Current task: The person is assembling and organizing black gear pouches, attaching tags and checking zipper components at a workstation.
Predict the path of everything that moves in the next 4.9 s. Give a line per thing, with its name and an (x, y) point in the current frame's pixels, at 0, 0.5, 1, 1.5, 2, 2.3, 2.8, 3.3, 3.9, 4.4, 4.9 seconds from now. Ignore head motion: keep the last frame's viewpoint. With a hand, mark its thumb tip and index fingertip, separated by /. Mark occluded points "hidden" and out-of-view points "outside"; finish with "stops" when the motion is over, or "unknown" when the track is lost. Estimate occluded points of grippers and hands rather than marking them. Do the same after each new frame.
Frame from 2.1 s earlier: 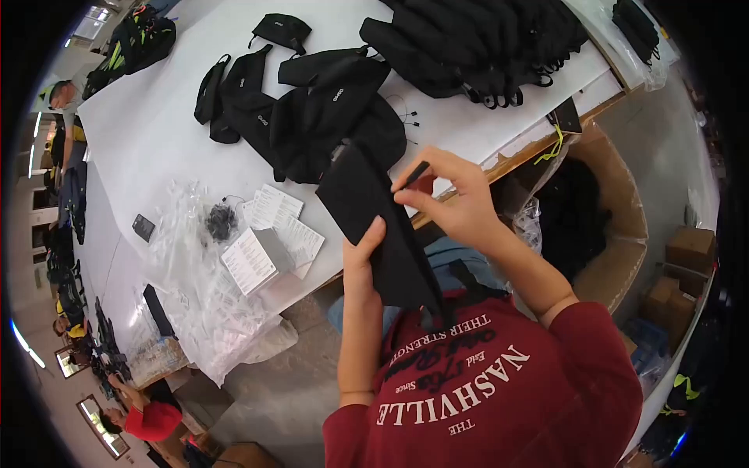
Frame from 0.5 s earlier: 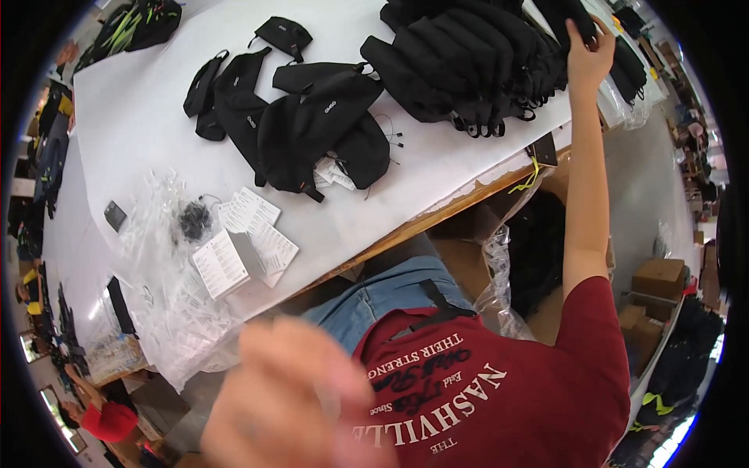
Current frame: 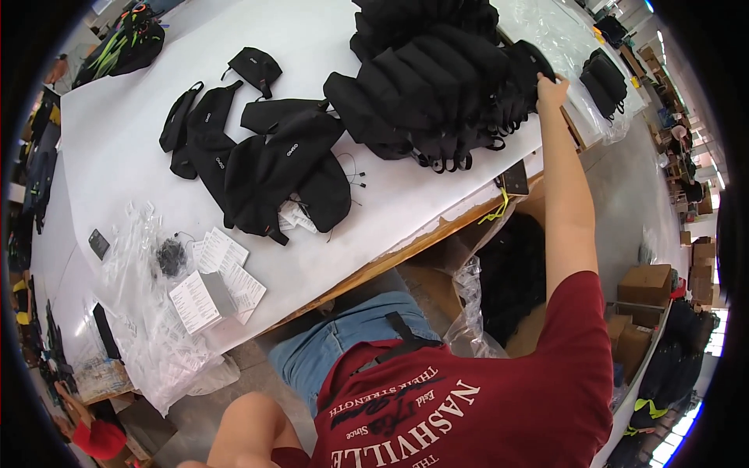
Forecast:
black zip pouch: (532, 63) (518, 62) (524, 68) (534, 80) (534, 80) (534, 80) (534, 80) (534, 80) hidden hidden hidden
folding black and white hang tag: (194, 302) (194, 302) (194, 302) (194, 302) (194, 302) (194, 302) (193, 298) (191, 297) (183, 311) (209, 318) (239, 312)
black tag string fastener: hidden hidden hidden hidden hidden hidden (357, 172) (362, 173) (385, 183) (374, 187) (373, 191)
right hand: (539, 71)/(556, 75) (520, 61)/(512, 61) (521, 64)/(519, 63) (519, 75)/(516, 73) (543, 169)/(539, 160) (531, 168)/(529, 159) (449, 187)/(448, 180) (370, 184)/(376, 182) (403, 191)/(408, 186) (387, 193)/(394, 192) (384, 191)/(391, 186)

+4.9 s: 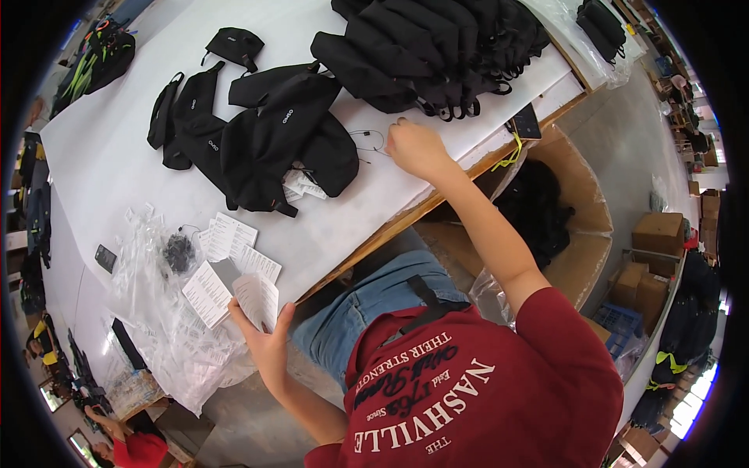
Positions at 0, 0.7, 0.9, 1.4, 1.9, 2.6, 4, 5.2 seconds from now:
folding black and white hang tag: (256, 300) (309, 281) (326, 279) (324, 271) (325, 271) (324, 271) (330, 274) (336, 280)
black tag string fastener: (377, 150) (408, 176) (399, 193) (382, 214) (376, 221) (374, 225) (346, 248) (349, 275)
left hand: (288, 304)/(242, 291) (324, 282)/(306, 268) (334, 281)/(322, 275) (331, 273)/(321, 274) (337, 270)/(328, 268) (335, 273)/(327, 268) (340, 274)/(331, 259) (337, 279)/(334, 271)
right hand: (388, 149)/(395, 143) (367, 201)/(374, 200) (364, 221)/(371, 219) (345, 261)/(349, 255) (345, 258)/(352, 254) (340, 260)/(347, 254) (348, 256)/(351, 249) (351, 267)/(355, 255)

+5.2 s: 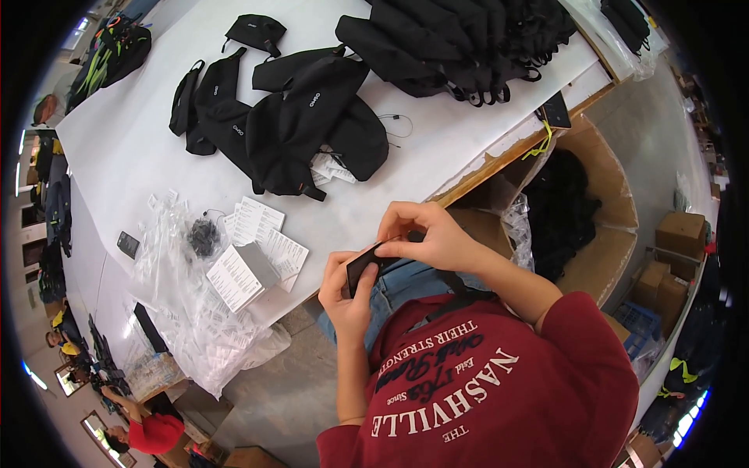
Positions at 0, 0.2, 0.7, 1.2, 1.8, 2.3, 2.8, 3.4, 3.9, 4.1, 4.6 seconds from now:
black zip pouch: (273, 152) (273, 152) (273, 152) (283, 160) (313, 214) (306, 220) (312, 221) (314, 219) (324, 246) (331, 253) (363, 256)
folding black and white hang tag: (365, 266) (382, 291) (375, 241) (381, 252) (368, 230) (359, 234) (373, 215) (378, 219) (412, 249) (413, 265) hidden
black tag string fastener: (378, 260) (379, 265) (365, 241) (373, 226) (348, 255) (355, 266) (387, 247) (390, 254) hidden hidden hidden
left hand: (366, 264)/(362, 256) (361, 264)/(372, 257) (352, 231)/(346, 227) (326, 202)/(323, 206) (341, 263)/(339, 257) (333, 280)/(332, 279) (378, 252)/(380, 255) (382, 250)/(377, 252) (417, 302)/(411, 298) (428, 308)/(424, 303) (367, 276)/(366, 268)
right hand: (380, 252)/(384, 240) (388, 270)/(391, 261) (377, 259)/(384, 259) (377, 245)/(384, 244) (360, 263)/(356, 254) (378, 244)/(374, 241) (392, 232)/(398, 238) (389, 245)/(405, 248) (378, 209)/(378, 217) (370, 240)/(374, 248) (406, 258)/(415, 247)

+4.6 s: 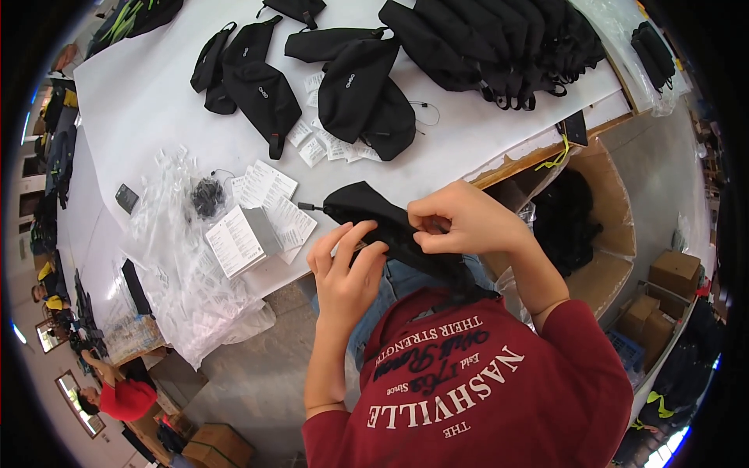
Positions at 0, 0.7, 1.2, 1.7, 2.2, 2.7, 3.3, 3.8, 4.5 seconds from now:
black zip pouch: (386, 228) (401, 261) (395, 252) (351, 246) (383, 285) (384, 283) (384, 281) (382, 277) (407, 256)
folding black and white hang tag: hidden hidden hidden (461, 196) (447, 155) (423, 158) (419, 158) (415, 155) hidden
black tag string fastener: hidden hidden hidden (407, 197) (430, 210) (425, 214) (424, 211) (418, 208) hidden
left hand: (377, 255)/(379, 246) (394, 275)/(398, 256) (369, 267)/(367, 253) (326, 265)/(317, 260) (366, 313)/(356, 305) (374, 312)/(363, 303) (370, 312)/(358, 302) (364, 308)/(353, 299) (404, 283)/(402, 269)
right hand: (422, 241)/(433, 231) (411, 254)/(418, 247) (394, 223)/(387, 232) (448, 217)/(432, 186) (450, 146)/(440, 154) (427, 143)/(425, 159) (424, 150)/(412, 150) (418, 150)/(409, 149) (422, 263)/(431, 256)

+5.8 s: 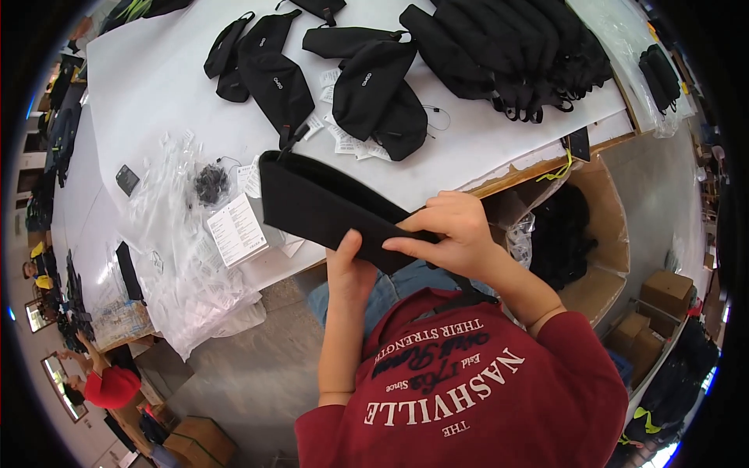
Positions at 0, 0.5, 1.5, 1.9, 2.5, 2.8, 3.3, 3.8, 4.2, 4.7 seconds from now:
black zip pouch: (339, 211) (368, 211) (372, 213) (340, 208) (374, 209) (380, 195) (393, 229) (405, 248) (554, 49) (627, 51)
left hand: (342, 232)/(348, 202) (377, 231)/(365, 200) (369, 214)/(371, 198) (319, 201)/(338, 199) (359, 210)/(372, 201) (367, 204)/(365, 186) (344, 230)/(301, 197) (349, 251)/(350, 237) (306, 239)/(318, 223) (317, 238)/(333, 236)
right hand: (392, 246)/(407, 234) (409, 200)/(407, 196) (414, 211)/(415, 206) (414, 254)/(412, 247) (584, 133)/(597, 128) (505, 168)/(512, 141) (424, 266)/(405, 220) (451, 244)/(431, 217) (574, 102)/(580, 79) (622, 56)/(623, 59)

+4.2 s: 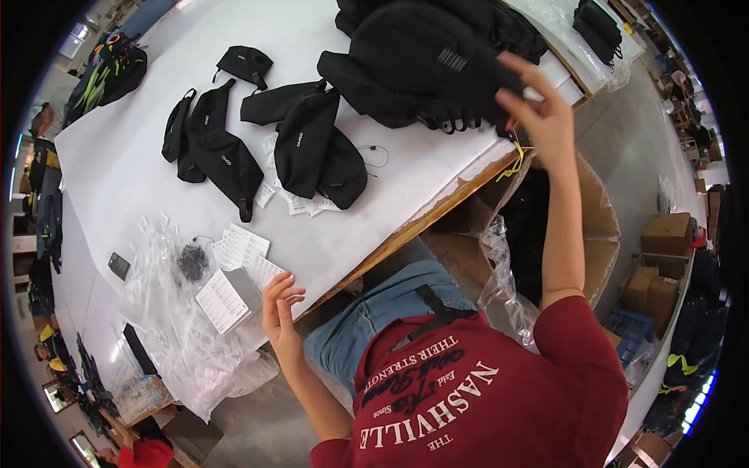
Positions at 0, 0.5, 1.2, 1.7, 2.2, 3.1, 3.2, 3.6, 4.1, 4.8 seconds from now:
black zip pouch: (433, 64) (552, 17) (512, 14) stops
folding black and white hang tag: (221, 301) (221, 301) (221, 301) (221, 301) (219, 298) (204, 322) (220, 319) (334, 268) (336, 275) (338, 280)
black tag string fastener: hidden (373, 152) (373, 152) (373, 152) (373, 152) (371, 142) (381, 152) (353, 246) (352, 253) (354, 253)
left hand: (280, 297)/(288, 281) (294, 291)/(309, 286) (288, 293)/(297, 289) (207, 329)/(196, 326) (221, 303)/(201, 306) (207, 332)/(189, 325) (223, 327)/(202, 317) (351, 275)/(325, 251) (347, 270)/(339, 272) (348, 272)/(341, 261)
right hand: (498, 98)/(500, 70) (551, 24)/(553, 27) (520, 34)/(533, 30) (530, 131)/(531, 120) (478, 128)/(477, 120) (384, 122)/(389, 119) (380, 126)/(383, 116) (360, 243)/(345, 222) (359, 262)/(350, 238) (358, 256)/(356, 249)

